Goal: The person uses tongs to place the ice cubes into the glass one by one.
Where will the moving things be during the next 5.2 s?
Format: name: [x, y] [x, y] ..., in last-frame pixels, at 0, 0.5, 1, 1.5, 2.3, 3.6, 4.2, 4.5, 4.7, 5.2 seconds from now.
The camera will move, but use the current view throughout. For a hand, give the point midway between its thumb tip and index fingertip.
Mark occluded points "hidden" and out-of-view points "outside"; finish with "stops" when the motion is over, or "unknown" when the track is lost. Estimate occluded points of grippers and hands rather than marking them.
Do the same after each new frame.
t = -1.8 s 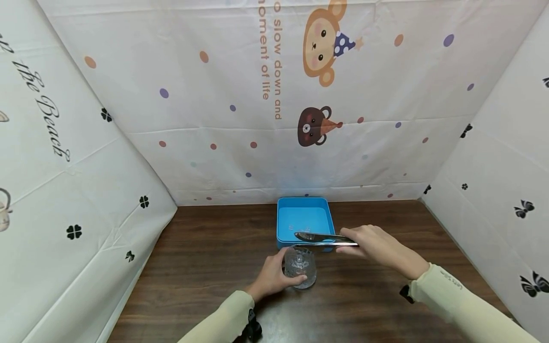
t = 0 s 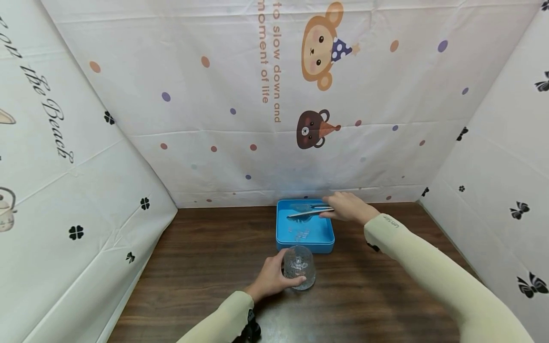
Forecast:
metal tongs: [311, 210] [307, 213] [302, 217] [302, 218] [303, 218] [321, 208] [323, 210] [323, 219] [323, 224] [322, 239]
clear ice cube: [290, 230] [290, 230] [290, 230] [290, 230] [289, 226] [300, 210] [300, 211] [298, 220] [297, 225] [295, 241]
right hand: [323, 212] [318, 214] [313, 219] [314, 222] [314, 223] [335, 217] [340, 221] [343, 229] [343, 234] [342, 249]

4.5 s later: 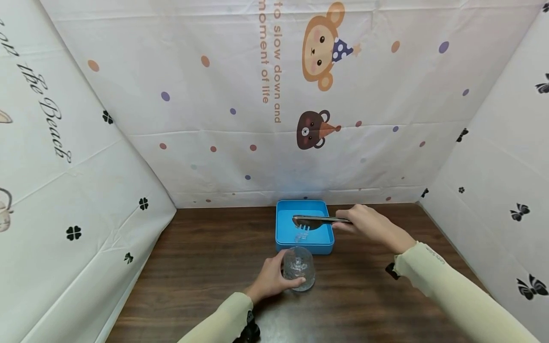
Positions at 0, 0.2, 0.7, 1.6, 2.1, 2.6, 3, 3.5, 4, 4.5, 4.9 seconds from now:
metal tongs: [323, 220] [323, 225] [322, 240] [321, 241] [323, 241] [325, 235] [327, 227] [328, 212] [328, 206] [328, 206] [324, 211]
clear ice cube: [298, 221] [297, 226] [295, 243] hidden hidden hidden hidden hidden hidden hidden hidden
right hand: [343, 230] [343, 236] [342, 250] [338, 252] [338, 250] [340, 244] [341, 233] [342, 220] [342, 212] [341, 212] [338, 217]

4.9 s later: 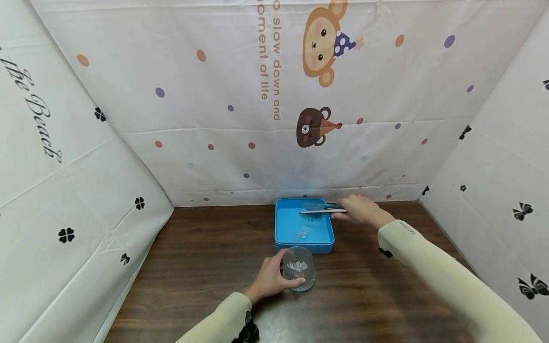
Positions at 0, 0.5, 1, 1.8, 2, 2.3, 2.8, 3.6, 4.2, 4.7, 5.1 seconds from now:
metal tongs: [324, 210] [321, 218] [321, 219] [321, 220] [321, 220] [322, 218] [324, 212] [327, 213] [325, 224] [323, 240] [324, 241]
clear ice cube: hidden [305, 229] [305, 229] [305, 226] [305, 226] [304, 222] [303, 214] [305, 213] [300, 225] [297, 242] [297, 251]
right hand: [339, 216] [335, 223] [335, 225] [334, 226] [335, 226] [335, 225] [341, 222] [345, 224] [345, 234] [344, 250] [343, 251]

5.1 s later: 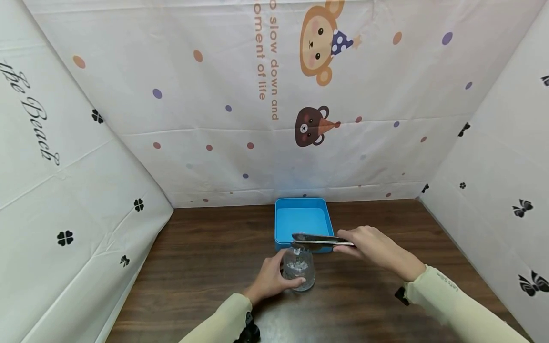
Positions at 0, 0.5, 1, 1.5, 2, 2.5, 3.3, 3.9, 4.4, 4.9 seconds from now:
metal tongs: [323, 240] [324, 240] [324, 240] [325, 237] [324, 227] [320, 219] [319, 220] [321, 225] stops
right hand: [342, 250] [340, 249] [338, 248] [339, 246] [338, 233] [334, 224] [334, 228] [335, 231] stops

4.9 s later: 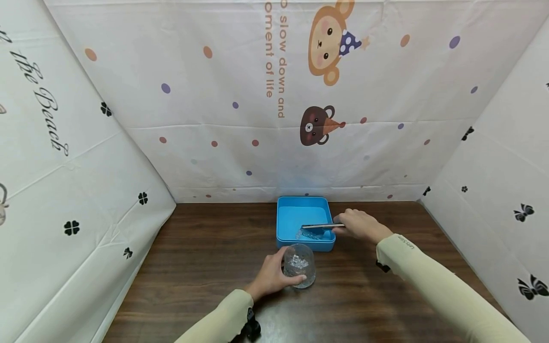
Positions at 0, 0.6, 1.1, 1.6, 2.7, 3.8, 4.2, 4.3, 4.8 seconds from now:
metal tongs: [323, 226] [325, 222] [329, 213] [333, 212] [325, 240] [325, 242] [325, 241] [325, 241] [321, 230]
clear ice cube: [306, 231] [307, 225] [307, 214] [309, 211] [298, 240] hidden hidden hidden hidden
right hand: [337, 232] [340, 230] [346, 224] [352, 224] [345, 249] [342, 252] [341, 252] [341, 252] [336, 238]

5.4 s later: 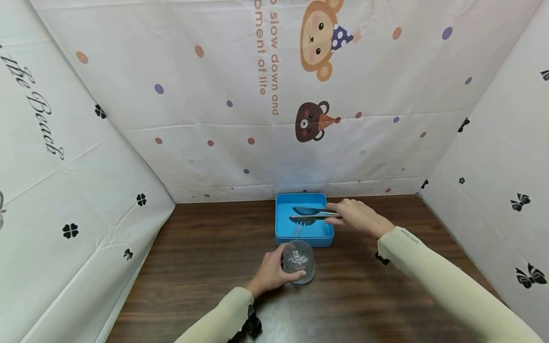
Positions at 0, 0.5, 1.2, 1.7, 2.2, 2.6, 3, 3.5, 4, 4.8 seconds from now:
clear ice cube: [299, 228] [299, 228] [299, 228] [299, 228] [299, 228] [300, 225] [300, 224] [298, 218] [298, 208] [300, 211]

